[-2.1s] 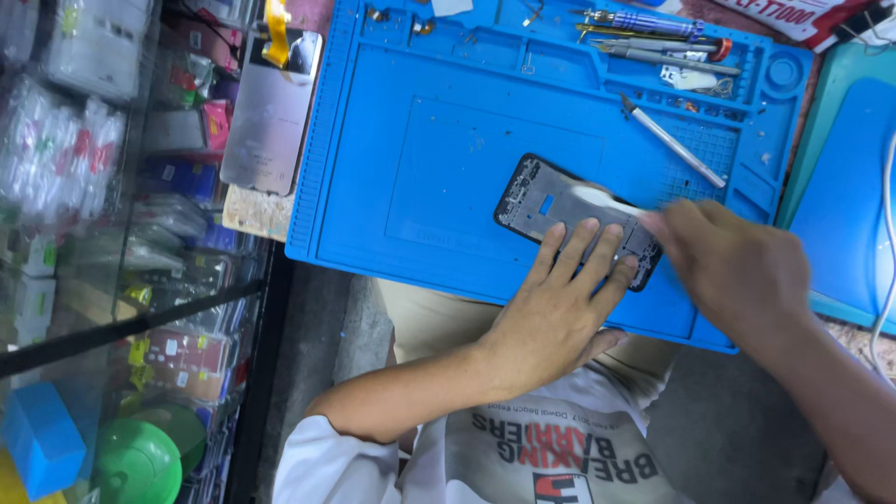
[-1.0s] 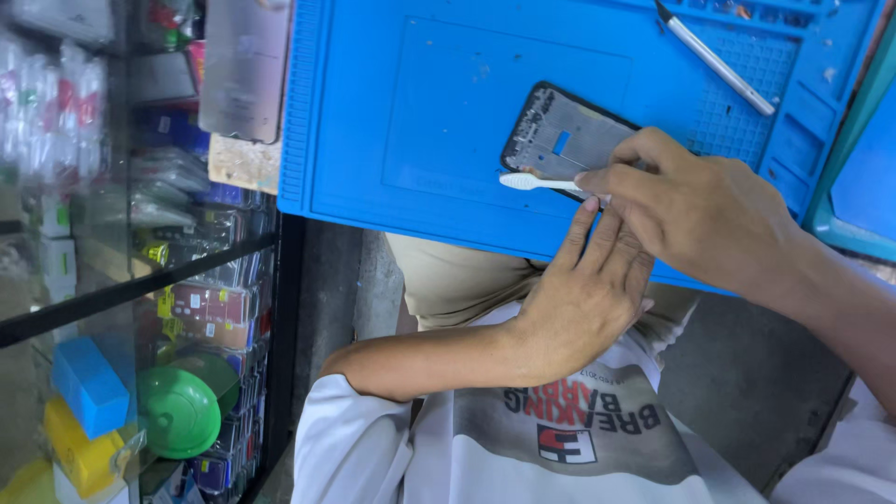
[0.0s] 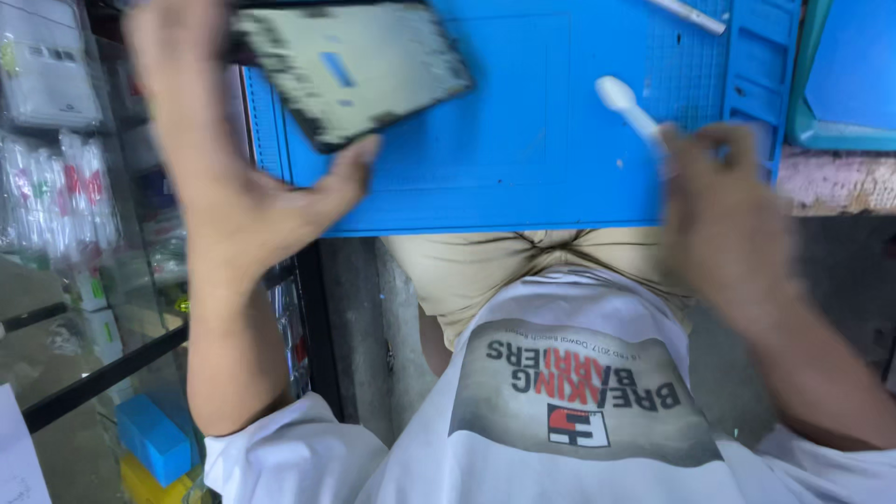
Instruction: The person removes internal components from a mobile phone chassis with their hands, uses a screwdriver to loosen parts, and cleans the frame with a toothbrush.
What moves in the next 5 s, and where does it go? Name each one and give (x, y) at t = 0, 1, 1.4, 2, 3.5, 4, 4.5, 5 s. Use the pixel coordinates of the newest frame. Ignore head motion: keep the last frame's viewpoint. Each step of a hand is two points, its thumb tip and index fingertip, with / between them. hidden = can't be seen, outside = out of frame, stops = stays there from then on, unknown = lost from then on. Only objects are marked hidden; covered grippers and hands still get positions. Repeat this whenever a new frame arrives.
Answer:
phone chassis frame: (350, 67) (484, 55) (527, 86) (496, 104) (496, 119) stops
white and red toothbrush: (655, 134) outside outside hidden hidden hidden hidden hidden
blue electric screwdriver tool with thin metal shaft: hidden outside outside outside (627, 104) (616, 96) stops
left hand: (352, 150)/(224, 14) (460, 154)/(383, 42) (392, 133)/(381, 80) (468, 178)/(422, 78) (516, 170)/(495, 100) stops
right hand: (668, 196)/(661, 164) outside outside outside (638, 176)/(656, 112) stops

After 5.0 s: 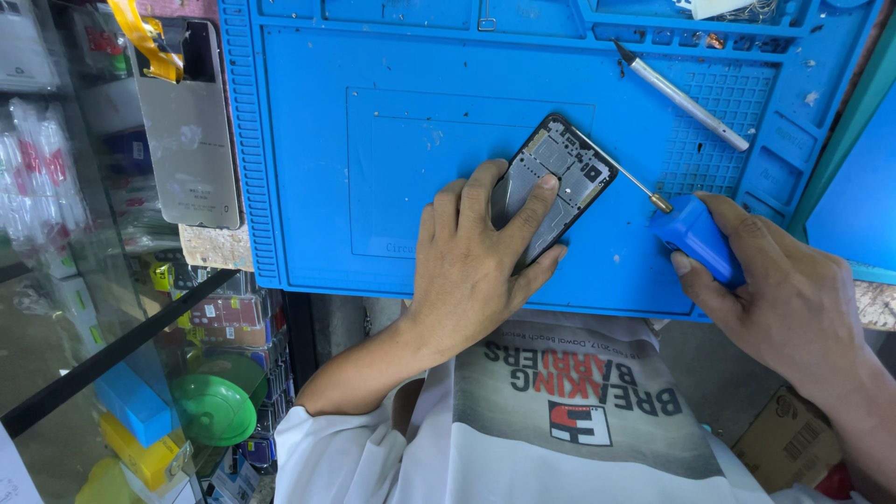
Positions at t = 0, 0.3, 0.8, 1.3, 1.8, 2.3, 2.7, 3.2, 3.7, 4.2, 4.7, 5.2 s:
phone chassis frame: (543, 192) (544, 190) (541, 191) (542, 191) (541, 191) (543, 190) (525, 195) stops
blue electric screwdriver tool with thin metal shaft: (697, 239) (698, 239) (694, 238) (695, 238) (693, 237) (693, 240) (674, 331) (715, 397) (718, 422) (749, 364) (723, 371) (710, 398)
left hand: (560, 254)/(549, 184) (560, 255)/(549, 183) (559, 256)/(548, 184) (557, 256)/(546, 184) (559, 256)/(547, 183) (560, 253)/(549, 181) (556, 302)/(548, 285) (531, 389)/(533, 377) (524, 427)/(525, 417) (499, 329)/(494, 321) (557, 349)/(550, 339) (529, 394)/(530, 383)
right hand: (679, 263)/(708, 199) (680, 263)/(709, 199) (678, 262)/(706, 198) (679, 263)/(706, 198) (678, 263)/(707, 196) (677, 265)/(704, 199) (664, 360)/(668, 295) (705, 415)/(685, 341) (717, 439)/(693, 362) (732, 369)/(735, 300) (716, 380)/(707, 311) (709, 407)/(692, 339)

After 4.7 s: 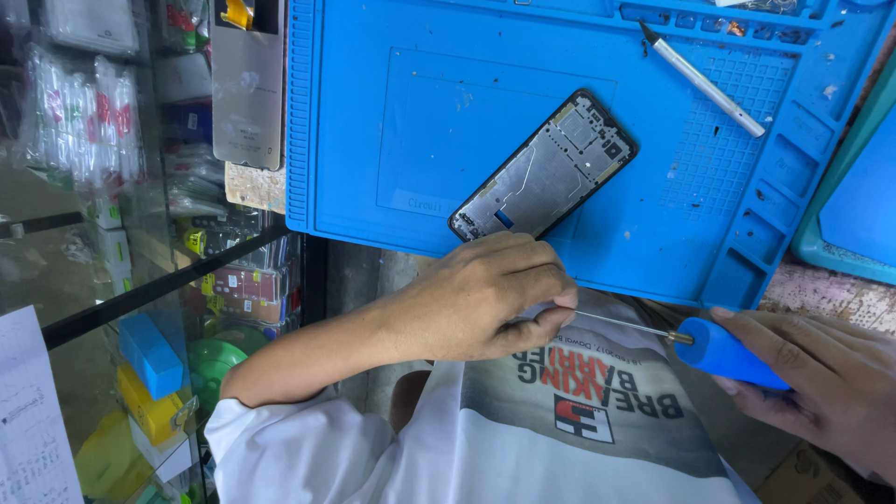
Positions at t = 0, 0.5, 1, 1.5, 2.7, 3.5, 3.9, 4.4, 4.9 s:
phone chassis frame: (543, 176) (543, 176) (543, 176) (562, 172) (572, 162) (573, 161) (573, 161) (570, 174) (499, 158)
blue electric screwdriver tool with thin metal shaft: (729, 354) (718, 385) (768, 304) (744, 229) (728, 216) (722, 212) (724, 208) (734, 215) (727, 212)
left hand: (564, 319)/(557, 307) (531, 363)/(534, 351) (405, 232)/(412, 236) (562, 248)/(547, 150) (575, 227)/(564, 145) (574, 226)/(563, 142) (571, 229)/(566, 143) (562, 242)/(573, 127) (493, 188)/(542, 160)
right hand: (724, 383)/(719, 309) (715, 410)/(701, 337) (747, 331)/(773, 268) (725, 254)/(758, 182) (713, 241)/(738, 166) (706, 238)/(736, 162) (708, 233)/(735, 156) (716, 230)/(739, 160) (712, 233)/(725, 162)

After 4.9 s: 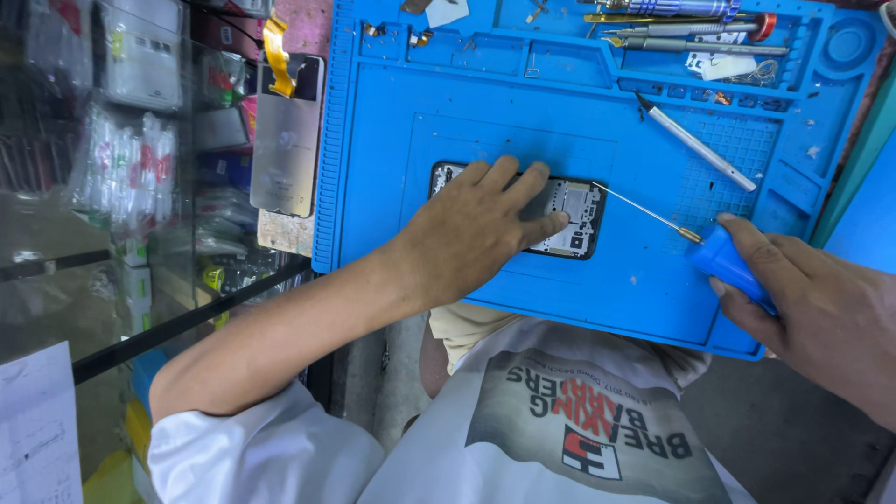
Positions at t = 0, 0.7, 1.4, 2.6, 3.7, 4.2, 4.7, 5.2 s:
blue electric screwdriver tool with thin metal shaft: (732, 266) (731, 249) (705, 223) (673, 212) (721, 224) (689, 222) (750, 255) (807, 280)
left hand: (514, 238)/(560, 215) (528, 265)/(552, 213) (526, 269)/(556, 215) (526, 271)/(556, 215) (524, 270)/(559, 212) (540, 199)/(541, 157) (538, 185)/(543, 173) (522, 185)/(533, 161)
right hand: (719, 285)/(728, 220) (721, 270)/(724, 202) (700, 248)/(699, 182) (670, 240)/(667, 175) (712, 244)/(708, 181) (683, 248)/(682, 182) (739, 270)/(742, 209) (782, 298)/(814, 234)

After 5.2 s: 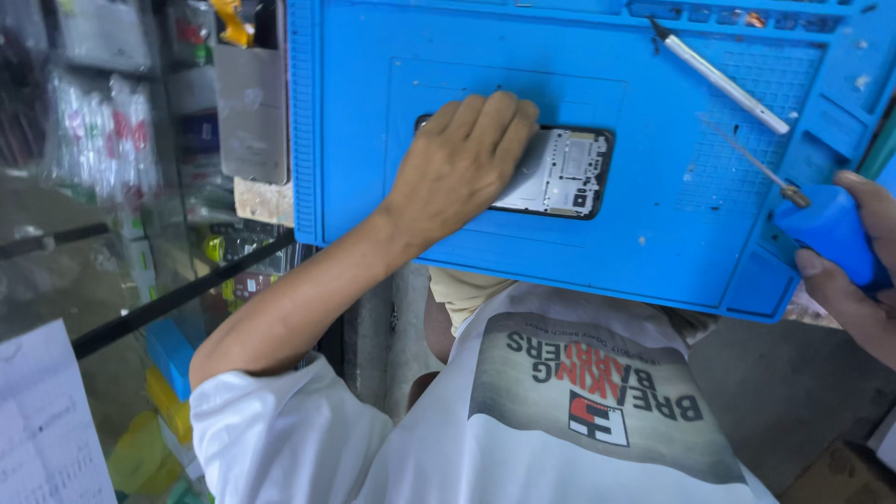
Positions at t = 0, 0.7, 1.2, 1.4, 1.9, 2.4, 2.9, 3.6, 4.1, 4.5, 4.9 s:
phone chassis frame: (515, 168) (508, 173) (511, 174) (511, 179) (518, 168) (515, 171) (526, 164) (557, 165) (557, 161) (565, 172) (571, 157)
blue electric screwdriver tool with thin metal shaft: (833, 235) (838, 222) (828, 227) (827, 227) (833, 224) (827, 228) (787, 265) (740, 246) (722, 226) (750, 234) (799, 258)
left hand: (512, 137)/(523, 109) (463, 83)/(453, 72) (522, 138)/(520, 116) (521, 149)/(522, 128) (539, 145)/(535, 118) (527, 128)/(521, 111) (494, 213)/(520, 119) (552, 228)/(501, 148) (554, 228)/(503, 145) (555, 238)/(525, 137) (527, 206)/(562, 146)
right hand: (804, 256)/(844, 183) (815, 241)/(847, 182) (801, 244)/(841, 178) (799, 242)/(835, 178) (813, 243)/(839, 184) (800, 243)/(834, 179) (769, 284)/(806, 211) (723, 262)/(758, 195) (708, 246)/(742, 175) (733, 253)/(768, 187) (777, 272)/(816, 210)

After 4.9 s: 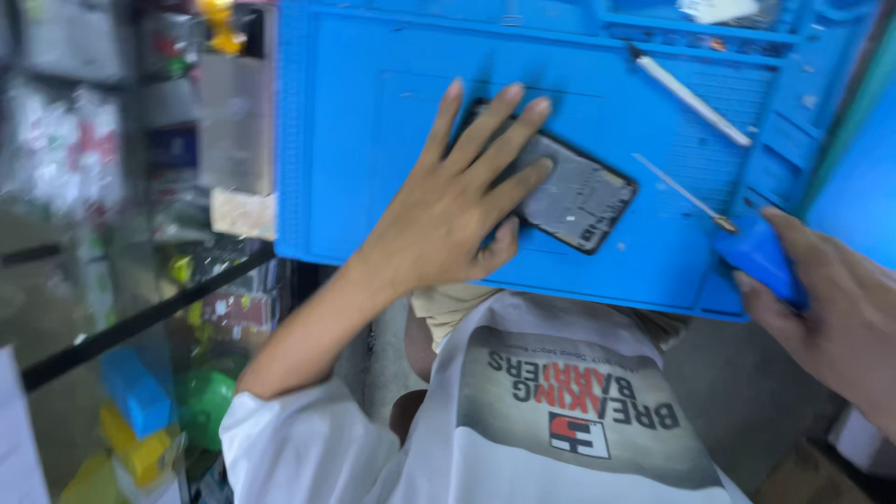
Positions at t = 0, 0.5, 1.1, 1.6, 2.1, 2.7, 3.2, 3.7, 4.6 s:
phone chassis frame: (546, 176) (525, 169) stops
blue electric screwdriver tool with thin metal shaft: (762, 260) (728, 257) (729, 255) (728, 256) (726, 254) (708, 236) (676, 217) (642, 192) (643, 205)
left hand: (507, 224)/(537, 165) (588, 255)/(567, 173) (589, 254)/(568, 174) (588, 254)/(568, 174) (589, 257)/(569, 175) (587, 255)/(562, 187) (587, 256)/(562, 191) stops
right hand: (743, 275)/(772, 215) (718, 273)/(734, 214) (716, 269)/(733, 212) (717, 265)/(731, 212) (714, 265)/(730, 209) (696, 254)/(709, 192) (666, 242)/(676, 170) (634, 220)/(642, 148) (634, 218)/(638, 154)

